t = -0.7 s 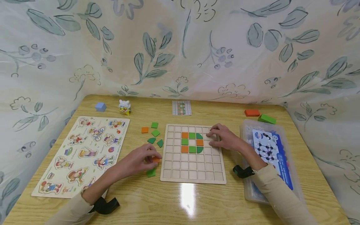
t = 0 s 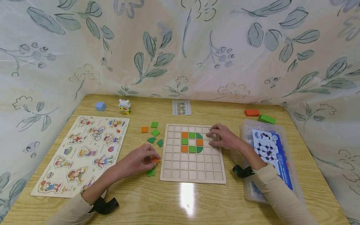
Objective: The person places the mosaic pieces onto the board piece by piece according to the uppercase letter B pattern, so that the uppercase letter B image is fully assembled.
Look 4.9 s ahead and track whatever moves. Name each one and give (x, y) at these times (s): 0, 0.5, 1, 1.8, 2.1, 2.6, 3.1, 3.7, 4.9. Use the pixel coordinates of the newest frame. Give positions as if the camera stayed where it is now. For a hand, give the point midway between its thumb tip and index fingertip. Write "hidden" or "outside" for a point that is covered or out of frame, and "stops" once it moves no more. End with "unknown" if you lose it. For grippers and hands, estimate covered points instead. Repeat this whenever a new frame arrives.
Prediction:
orange square tile: (155, 161) (163, 160) (192, 158) stops
left hand: (159, 163) (168, 164) (196, 162) (196, 161) (186, 165) (151, 161) (151, 160) (149, 154) (153, 149)

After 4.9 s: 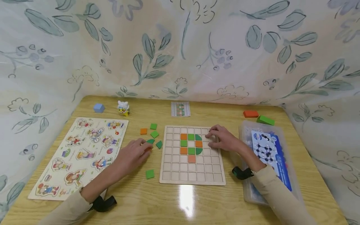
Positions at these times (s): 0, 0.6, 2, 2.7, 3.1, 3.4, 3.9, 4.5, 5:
left hand: (152, 151) (178, 163) (188, 171) (187, 172) (180, 161) (149, 132) (146, 132) (149, 133) (147, 136)

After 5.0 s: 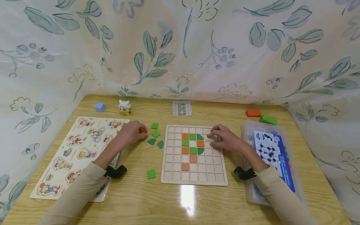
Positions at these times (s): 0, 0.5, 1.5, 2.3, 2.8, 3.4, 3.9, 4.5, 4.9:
orange square tile: (143, 133) (139, 133) (184, 178) (193, 176) stops
left hand: (148, 136) (142, 136) (187, 182) (199, 180) (200, 181) (199, 181) (199, 182) (188, 185) (163, 176)

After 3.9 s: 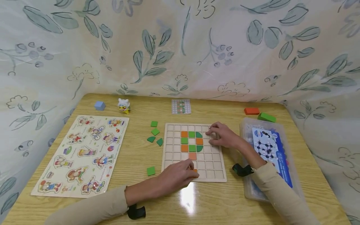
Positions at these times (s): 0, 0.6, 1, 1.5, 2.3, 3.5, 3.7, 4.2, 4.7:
left hand: (198, 179) (187, 182) (163, 172) (151, 164) (150, 148) (156, 142) stops

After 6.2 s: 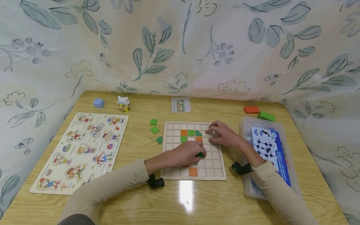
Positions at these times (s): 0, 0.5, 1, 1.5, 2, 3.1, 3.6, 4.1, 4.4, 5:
dark green quarter-circle tile: (159, 140) (159, 140) (159, 140) (159, 140) (159, 140) (158, 139) (190, 164) (203, 171) stops
left hand: (204, 159) (204, 160) (202, 156) (161, 140) (160, 142) (161, 141) (195, 167) (206, 175) stops

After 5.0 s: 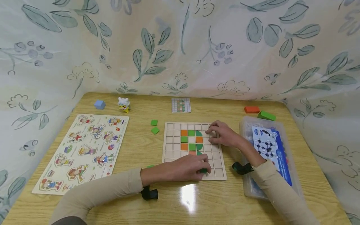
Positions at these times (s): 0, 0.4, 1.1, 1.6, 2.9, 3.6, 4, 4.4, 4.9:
left hand: (207, 174) (206, 174) (205, 174) (202, 176) (169, 172) (154, 169) (154, 171) stops

